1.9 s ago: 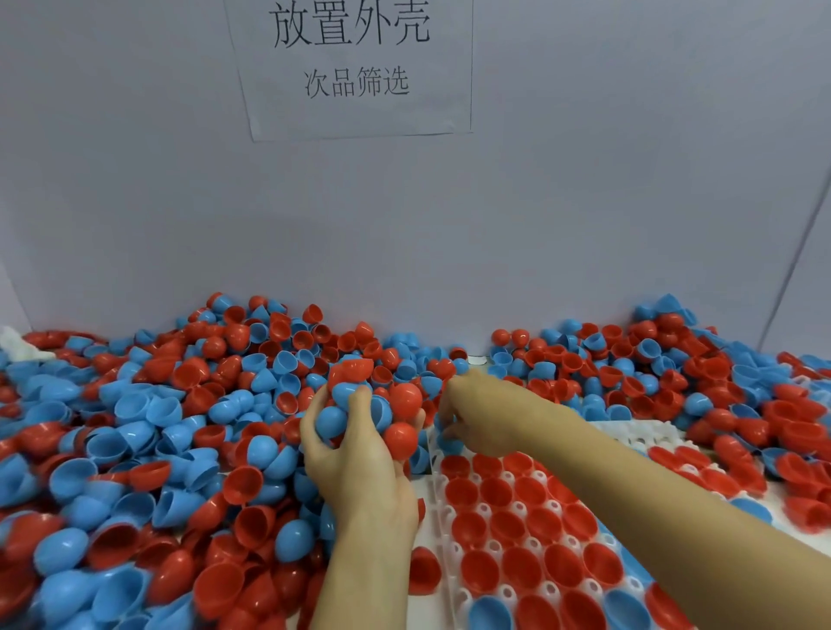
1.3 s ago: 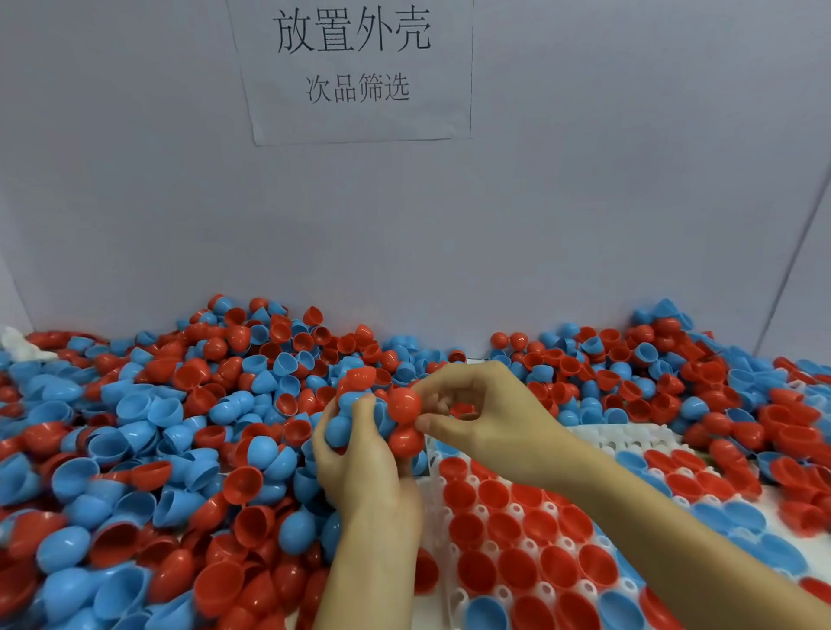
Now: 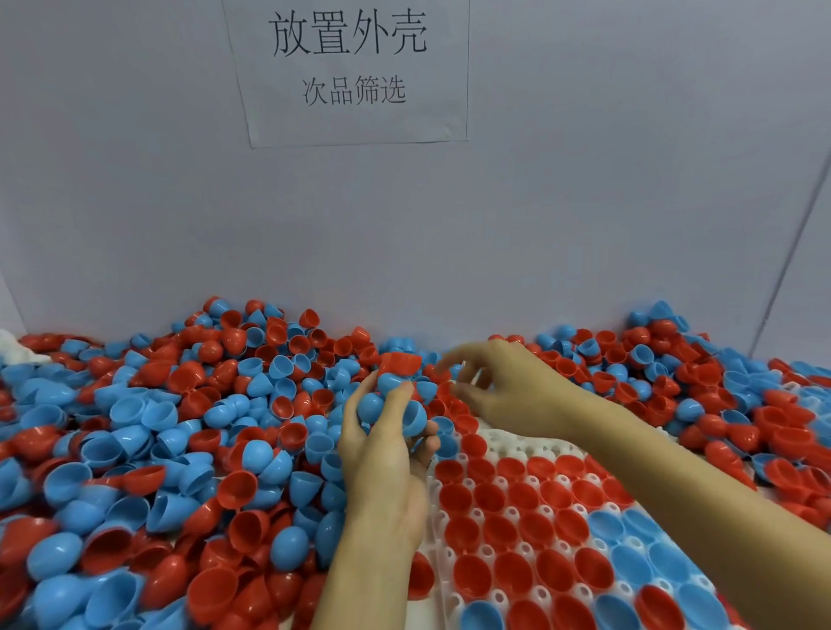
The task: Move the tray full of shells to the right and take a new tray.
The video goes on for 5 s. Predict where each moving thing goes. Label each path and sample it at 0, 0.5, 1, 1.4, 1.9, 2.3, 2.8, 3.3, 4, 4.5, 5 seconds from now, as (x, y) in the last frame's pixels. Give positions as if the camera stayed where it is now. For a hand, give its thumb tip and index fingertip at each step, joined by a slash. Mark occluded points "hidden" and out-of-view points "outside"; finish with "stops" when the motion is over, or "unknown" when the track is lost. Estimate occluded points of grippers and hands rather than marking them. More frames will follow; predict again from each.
handful of red and blue shells: (393, 396) (399, 402) (402, 404) (413, 400) (402, 402) (400, 402) (404, 397) (402, 399) (407, 395) (400, 401) (407, 398)
pair of red shells: (400, 364) (438, 357) (424, 385) (443, 387) (493, 413) (470, 386) (469, 386) (493, 352) (459, 414) (498, 428) (496, 434)
left hand: (408, 381)/(386, 364) (417, 376)/(401, 365) (417, 384)/(404, 373) (441, 376)/(420, 369) (427, 385)/(410, 379) (422, 383)/(407, 374) (424, 379)/(408, 369) (422, 379)/(405, 368) (429, 377)/(411, 363) (419, 385)/(405, 372) (427, 376)/(418, 366)
right hand: (455, 383)/(432, 370) (455, 347)/(447, 361) (438, 370)/(444, 418) (425, 379)/(450, 421) (500, 408)/(486, 406) (479, 390)/(464, 379) (483, 376)/(469, 368) (492, 368)/(475, 351) (497, 392)/(471, 396) (511, 413)/(505, 421) (465, 380)/(452, 379)

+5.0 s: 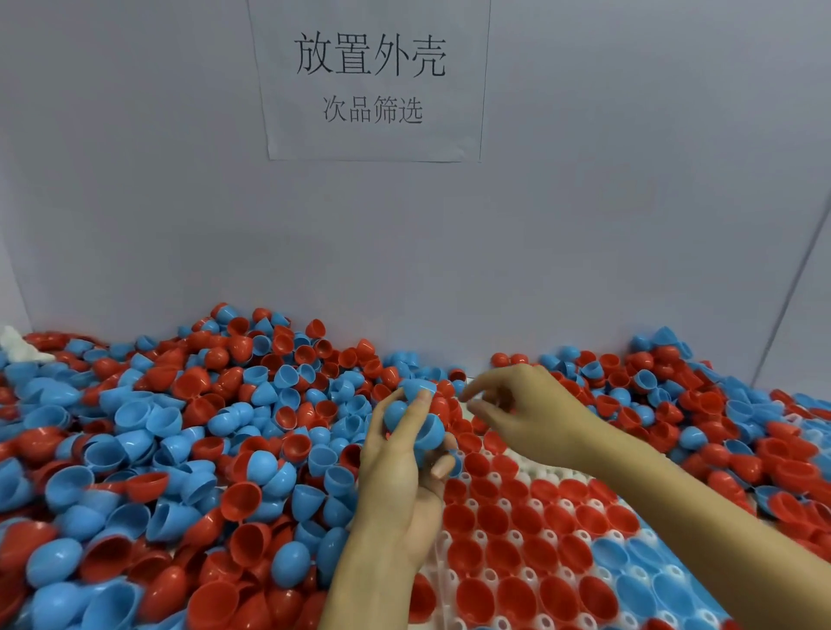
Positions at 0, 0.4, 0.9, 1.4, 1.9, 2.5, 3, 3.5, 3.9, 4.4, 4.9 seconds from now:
handful of red and blue shells: (414, 414) (434, 431) (451, 446) (454, 448) (426, 426) (412, 420) (414, 424) stops
pair of red shells: (501, 456) (501, 456) (501, 456) (501, 456) (501, 456) (501, 456) (503, 453) (502, 421) (502, 432) (501, 411) (500, 412)
pair of blue shells: (409, 400) (435, 409) (459, 393) (477, 397) (524, 444) (530, 458) stops
left hand: (436, 393)/(427, 383) (461, 405)/(456, 402) (475, 418)/(472, 405) (475, 417)/(475, 409) (436, 406)/(423, 378) (427, 400)/(412, 379) (426, 400)/(413, 386) (427, 401)/(413, 387) (423, 399)/(405, 387) (425, 401)/(410, 391) (429, 404)/(411, 396)
right hand: (472, 399)/(458, 396) (448, 409)/(434, 388) (476, 395)/(477, 403) (490, 390)/(469, 381) (531, 451)/(511, 438) (512, 397)/(505, 408) (508, 449)/(505, 447) (505, 417)/(505, 425) (507, 435)/(495, 428) (516, 395)/(487, 408) (508, 376)/(483, 403)

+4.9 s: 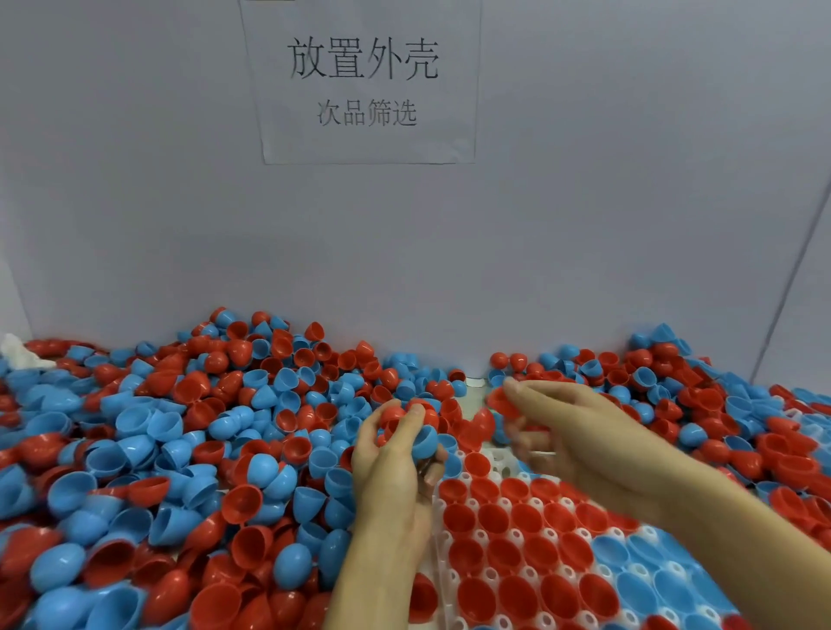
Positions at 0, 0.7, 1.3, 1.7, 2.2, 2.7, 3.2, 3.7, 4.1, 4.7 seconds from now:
handful of red and blue shells: (415, 429) (424, 436) (452, 450) (464, 452) (465, 449) (438, 438) stops
pair of red shells: (493, 412) (438, 412) (471, 437) (483, 437) (493, 410) (531, 419) (549, 421) (517, 418) (498, 447) (496, 453)
pair of red shells: hidden hidden hidden hidden (471, 430) (439, 421) stops
left hand: (426, 405)/(409, 397) (435, 411)/(419, 396) (457, 417)/(458, 397) (468, 421)/(482, 422) (458, 423)/(472, 429) (432, 421)/(442, 436) (433, 421)/(443, 434) (432, 421)/(442, 435) (433, 423)/(441, 435) (438, 426)/(444, 438)
right hand: (503, 376)/(479, 404) (444, 419)/(431, 393) (467, 413)/(451, 408) (477, 409)/(459, 418) (497, 389)/(481, 389) (543, 404)/(527, 383) (554, 406)/(551, 389) (512, 415)/(496, 406) (505, 443)/(492, 436) (509, 439)/(511, 454)

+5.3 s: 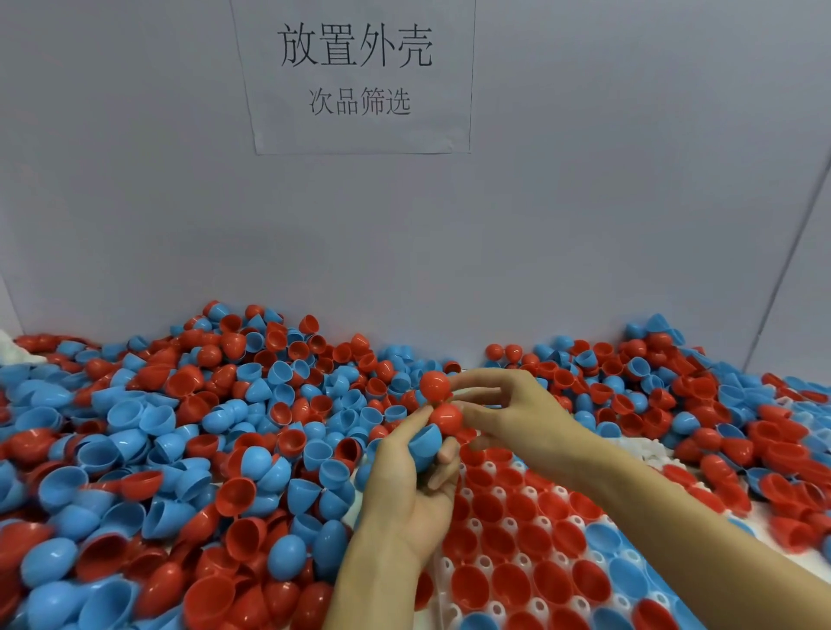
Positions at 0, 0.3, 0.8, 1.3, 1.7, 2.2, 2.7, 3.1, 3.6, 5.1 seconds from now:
handful of red and blue shells: (428, 436) (435, 442) (423, 433) (429, 423) (440, 427) (476, 402) (576, 440) (576, 445) (576, 456) hidden
pair of red shells: (440, 403) (451, 404) (555, 427) (549, 441) (548, 440) stops
left hand: (443, 407)/(464, 403) (444, 406)/(459, 407) (423, 405)/(431, 409) (431, 416)/(438, 401) (447, 420)/(441, 392) (441, 405)/(457, 382) (431, 406)/(450, 387) (431, 427)/(435, 416) (413, 422)/(421, 404) (407, 383)/(390, 339)
right hand: (442, 407)/(430, 387) (452, 405)/(443, 395) (557, 416)/(549, 421) (558, 432)/(533, 425) (451, 405)/(447, 406) (472, 392)/(478, 388) (574, 443)/(565, 432) (578, 445)/(562, 436) (591, 425)/(568, 415) (681, 387)/(681, 384)

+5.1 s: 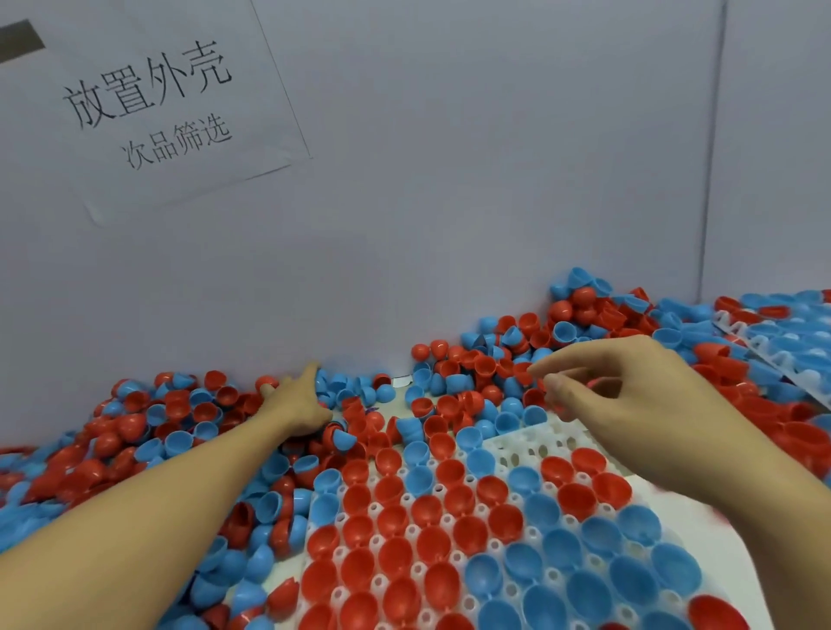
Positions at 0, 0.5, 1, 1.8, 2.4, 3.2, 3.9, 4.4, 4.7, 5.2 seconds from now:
handful of blue shells: (327, 387) (325, 392) (317, 363) (358, 407) (325, 423) (340, 426) (357, 427) (352, 494) (415, 423) (532, 428)
pair of blue shells: hidden hidden hidden (376, 419) (420, 418) (514, 431) hidden hidden hidden (491, 433)
left hand: (333, 410)/(312, 367) (317, 394)/(314, 384) (324, 372)/(314, 368) (376, 418)/(377, 396) (346, 443)/(354, 416) (336, 438)/(355, 427) (357, 442)/(381, 435) (308, 435)/(378, 502) (294, 431)/(370, 476) (296, 436)/(365, 470)
right hand: (537, 373)/(526, 375) (522, 379)/(503, 376) (510, 381)/(491, 378) (379, 403)/(383, 428) (390, 428)/(384, 413) (516, 427)/(500, 421) (371, 440)/(353, 424) (347, 492)/(319, 473) (416, 413)/(398, 415) (549, 427)/(538, 436)

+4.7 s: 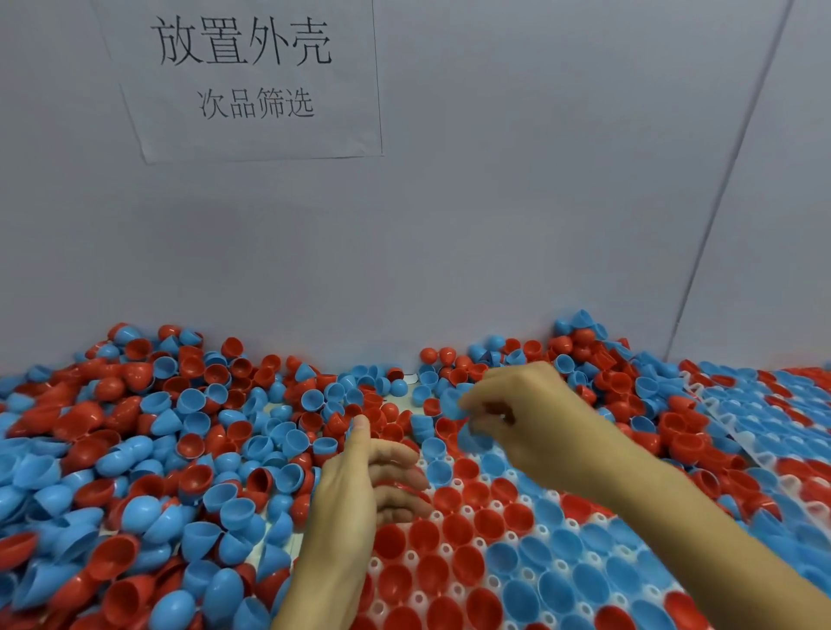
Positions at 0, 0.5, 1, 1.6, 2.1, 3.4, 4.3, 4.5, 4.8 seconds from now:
handful of blue shells: (466, 422) (536, 442) hidden hidden hidden hidden hidden hidden hidden
blue shell: hidden hidden hidden hidden hidden (467, 417) (556, 441) (561, 445) (569, 453)
left hand: (362, 411)/(422, 462) (359, 415)/(415, 456) (362, 417)/(415, 457) (381, 427)/(403, 436) (303, 393)/(328, 390) (479, 417)/(465, 420) (396, 451)/(402, 440) (359, 499)/(368, 484) (342, 539)/(357, 534)
right hand: (470, 414)/(452, 412) (553, 443)/(542, 450) (545, 437)/(526, 414) (527, 403)/(500, 396) (521, 394)/(494, 385) (462, 408)/(456, 392) (569, 441)/(546, 431) (573, 443)/(552, 430) (582, 435)/(553, 409)

